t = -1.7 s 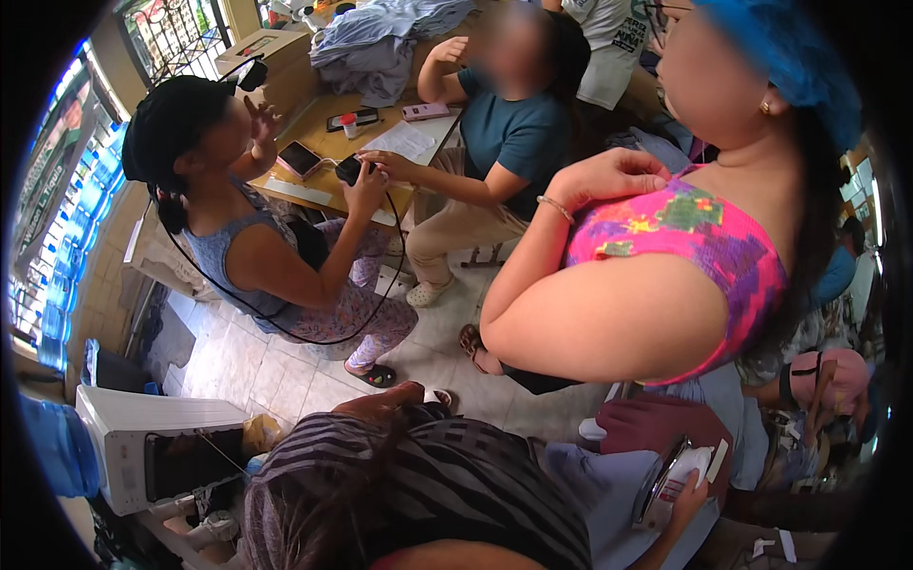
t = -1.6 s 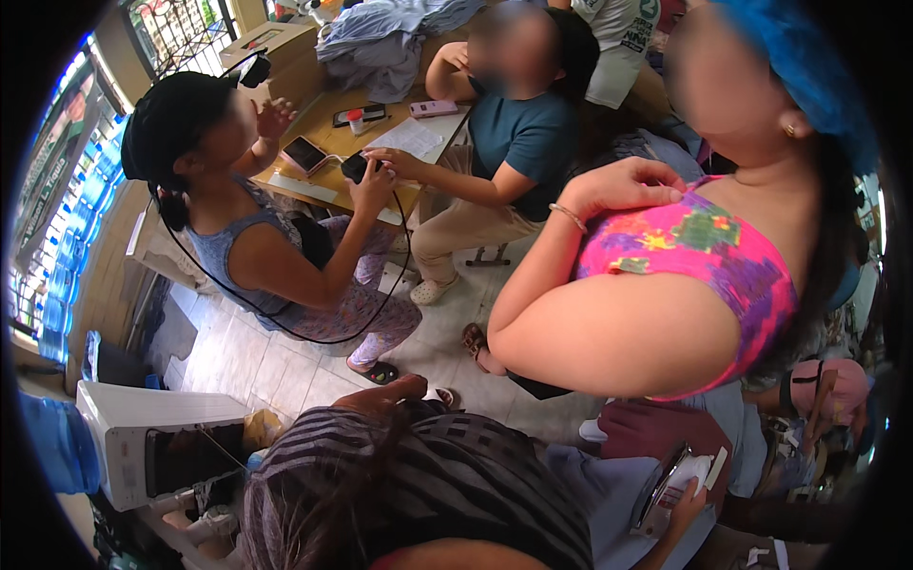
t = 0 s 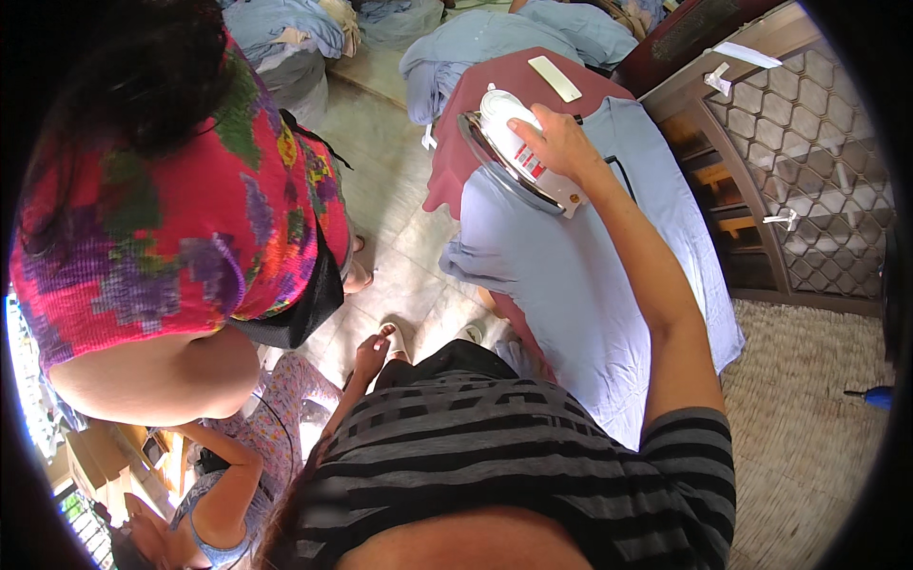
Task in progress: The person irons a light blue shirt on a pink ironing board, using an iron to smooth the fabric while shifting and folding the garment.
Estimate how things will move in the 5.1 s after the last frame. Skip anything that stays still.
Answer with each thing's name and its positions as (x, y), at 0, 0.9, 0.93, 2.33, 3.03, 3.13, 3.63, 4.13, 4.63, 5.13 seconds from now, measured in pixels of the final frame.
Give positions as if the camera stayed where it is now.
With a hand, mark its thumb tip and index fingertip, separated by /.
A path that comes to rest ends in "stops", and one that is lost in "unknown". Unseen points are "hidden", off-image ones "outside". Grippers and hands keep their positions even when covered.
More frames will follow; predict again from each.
white clothes iron: (525, 154) (570, 196) (567, 194) (551, 169) (551, 197) (553, 204) (585, 268) (681, 270) (669, 182) (624, 158)
light blue buttoned shirt: (588, 278) (586, 269) (585, 268) (588, 240) (606, 289) (606, 290) (625, 259) (608, 264) (620, 242) (617, 217)
left hand: (395, 337)/(392, 337) (477, 179)/(470, 184) (476, 179)/(469, 185) (501, 174)/(490, 180) (473, 184)/(468, 193) (469, 185)/(463, 194) (474, 179)/(465, 173) (528, 152)/(523, 122) (544, 147)/(539, 129) (529, 124)/(517, 117)
right hand: (525, 126)/(548, 132) (572, 176)/(591, 181) (570, 175)/(589, 179) (547, 140)/(556, 138) (547, 169)/(563, 179) (552, 179)/(569, 187) (593, 260)/(605, 261) (697, 264)/(695, 277) (677, 169)/(680, 177) (631, 154)/(637, 151)

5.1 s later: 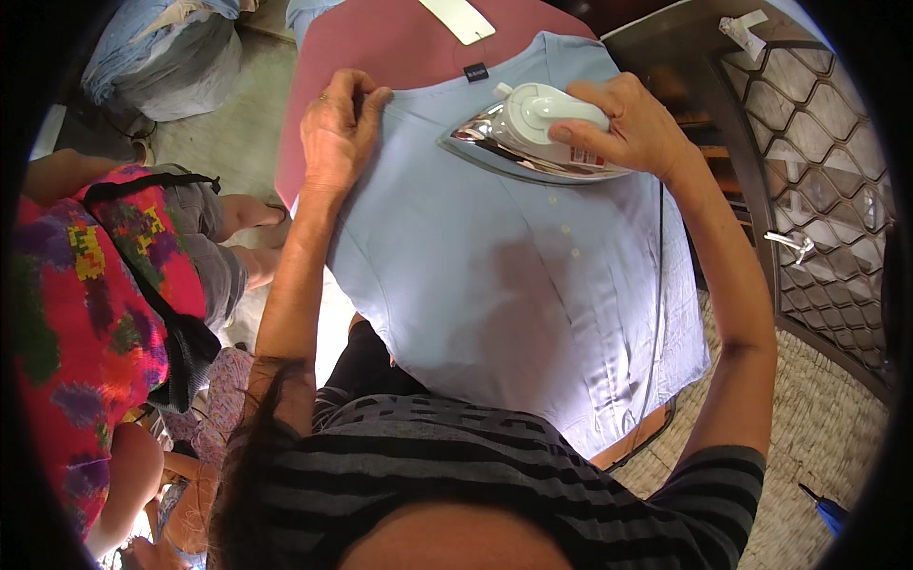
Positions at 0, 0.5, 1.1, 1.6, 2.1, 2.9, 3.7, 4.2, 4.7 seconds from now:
white clothes iron: (545, 137) (551, 146) (487, 126) (438, 116) (633, 143) (596, 131) (623, 140) (620, 121) (590, 79)
light blue buttoned shirt: (525, 239) (521, 247) (506, 256) (499, 263) (539, 272) hidden (528, 233) (525, 225) (538, 199)
left hand: (389, 91)/(370, 86) (395, 89)/(377, 82) (357, 161)/(335, 144) (327, 169)/(309, 161) (392, 162)/(376, 117) unknown
right hand: (555, 134)/(574, 121) (570, 142)/(587, 129) (467, 100)/(513, 100) (412, 94)/(456, 78) (649, 114)/(649, 119) (598, 103)/(612, 123) (643, 99)/(645, 133) (641, 81)/(641, 113) (594, 43)/(600, 67)

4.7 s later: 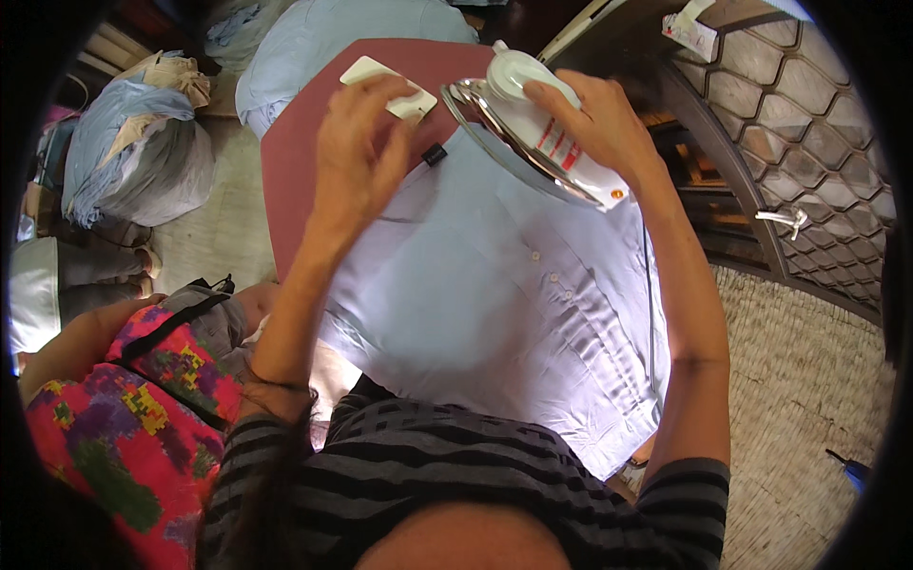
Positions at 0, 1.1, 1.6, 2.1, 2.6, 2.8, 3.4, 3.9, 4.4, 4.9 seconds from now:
white clothes iron: (539, 128) (528, 184) (644, 351) (570, 411) (571, 359) (604, 291) (565, 211) (547, 198) (515, 194) (682, 331)
light blue buttoned shirt: (514, 285) (526, 314) (546, 318) (546, 299) (524, 301) (524, 306) (519, 302) (515, 303) (534, 304) (556, 326)
left hand: (414, 123)/(419, 94) (409, 216)/(414, 202) (468, 205)/(463, 199) (471, 191)/(480, 177) (478, 195)/(501, 182) (477, 199)/(502, 183) (464, 189)/(489, 164) (430, 216)/(439, 203) (387, 196)/(398, 183) (515, 271)/(531, 241)
right hand: (532, 92)/(547, 104) (527, 174)/(546, 158) (679, 334)/(669, 342) (593, 424)/(591, 405) (593, 367)/(597, 352) (620, 309)/(634, 282) (583, 211)/(600, 193) (568, 195)/(588, 178) (516, 201)/(534, 164) (704, 321)/(700, 318)

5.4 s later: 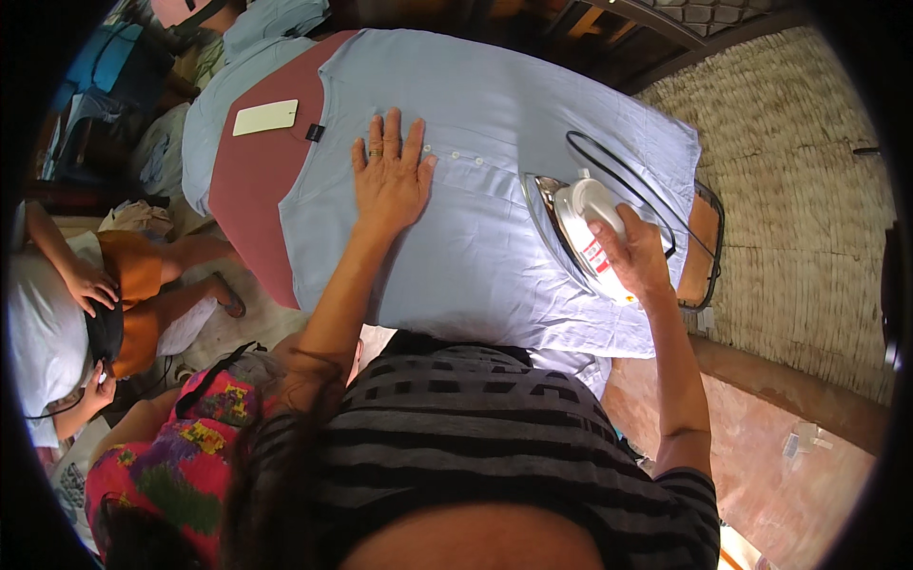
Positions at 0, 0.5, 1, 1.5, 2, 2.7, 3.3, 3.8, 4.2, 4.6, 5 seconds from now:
white clothes iron: (588, 238) (613, 254) (585, 253) (502, 219) (492, 221) (462, 212) (666, 225) (570, 179) (531, 149) (488, 116) (451, 100)
light blue buttoned shirt: (492, 192) (487, 204) (495, 201) (470, 182) (454, 171) (467, 173) (490, 179) (478, 178) (470, 177) (464, 179) (476, 185)
left hand: (430, 158)/(416, 121) (376, 156)/(351, 149) (383, 144)/(364, 146) (359, 144)/(353, 147) (354, 133)/(345, 135) (360, 136)/(350, 134) (414, 146)/(400, 111) (362, 104)/(350, 115) (358, 108)/(346, 112) (359, 107)/(349, 103) (359, 108)/(347, 101)
right hand: (588, 219)/(606, 223) (621, 236)/(628, 232) (596, 236)/(603, 229) (506, 214)/(521, 210) (501, 216)/(517, 223) (469, 204)/(488, 205) (684, 201)/(673, 208) (582, 176)/(595, 166) (545, 149)/(563, 136) (498, 114)/(517, 97) (443, 84)/(464, 78)

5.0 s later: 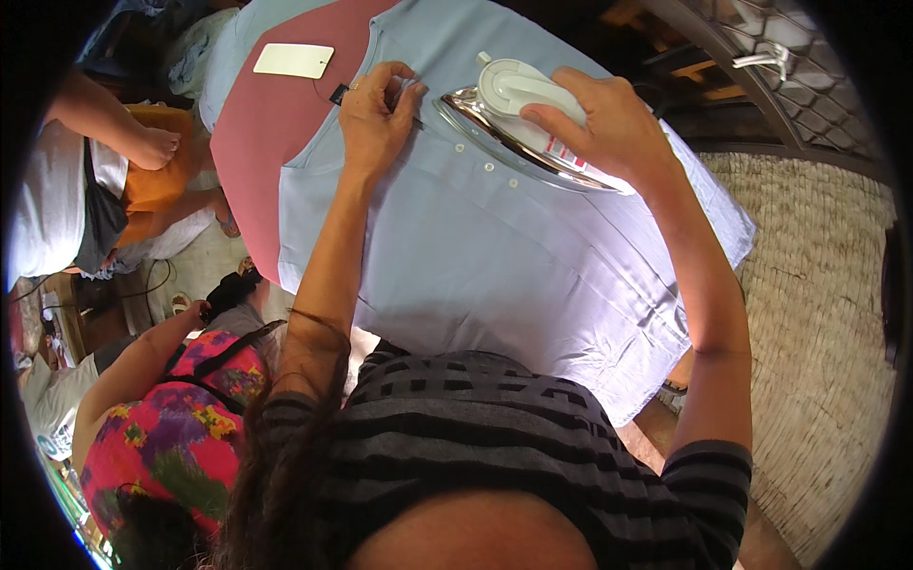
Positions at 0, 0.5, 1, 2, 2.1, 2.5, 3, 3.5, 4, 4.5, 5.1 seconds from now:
white clothes iron: (531, 128) (628, 293) (518, 353) (464, 352) (462, 365) (417, 328) (420, 324) (590, 442) (564, 325) (682, 376) (706, 458)
left hand: (419, 88)/(407, 77) (406, 133)/(376, 125) (403, 130)/(388, 128) (470, 182)/(475, 133) (470, 182)/(475, 133) (443, 161)/(448, 115) (443, 164)/(447, 116) (500, 201)/(518, 154) (486, 197)/(496, 147) (479, 190)/(492, 142) (590, 282)/(618, 252)
right hand: (529, 110)/(553, 105) (621, 205)/(634, 202) (530, 291)/(550, 280) (539, 271)/(563, 266) (540, 275)/(564, 269) (514, 233)/(542, 231) (517, 245)/(547, 239) (625, 330)/(629, 329) (577, 251)/(591, 255) (668, 283)/(667, 274) (679, 409)/(690, 401)

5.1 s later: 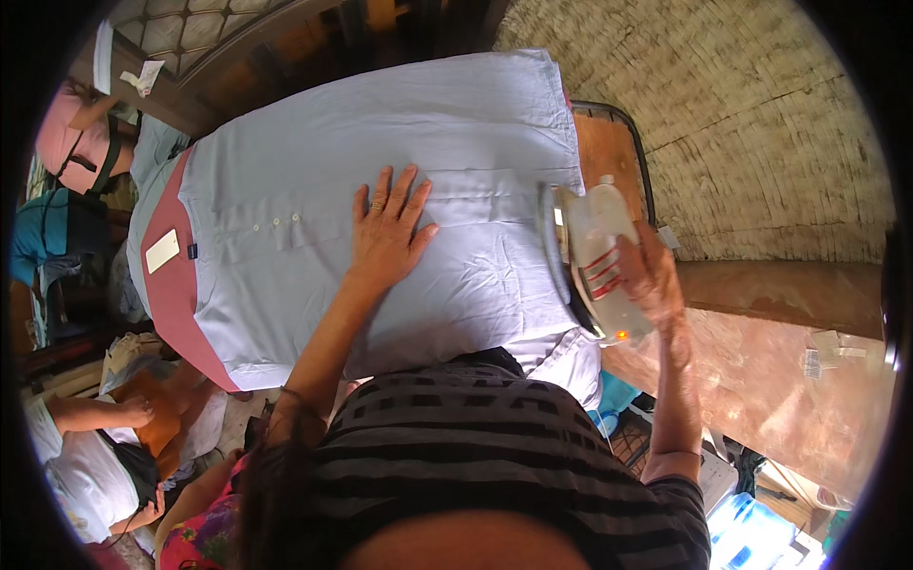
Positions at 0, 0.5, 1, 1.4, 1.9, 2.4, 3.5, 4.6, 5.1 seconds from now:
white clothes iron: (596, 262) (565, 232) (661, 207) (649, 177) (616, 179) (616, 179) (616, 179) hidden hidden
light blue buttoned shirt: (399, 221) (399, 221) (399, 221) (399, 221) (392, 217) (385, 209) (389, 199) (392, 213) (396, 205)
left hand: (432, 225)/(428, 184) (415, 227)/(410, 183) (412, 227)/(403, 181) (445, 249)/(442, 212) (571, 212)/(573, 189) (373, 263)/(365, 241) (337, 374)/(315, 369) (393, 368)/(399, 364) (372, 364)/(374, 340)
right hand: (623, 251)/(625, 235) (598, 240)/(597, 222) (664, 182)/(665, 200) (649, 155)/(647, 167) (603, 220)/(617, 194) (575, 211)/(585, 187) (314, 77)/(350, 73) (359, 45)/(342, 33) (373, 20)/(367, 12)

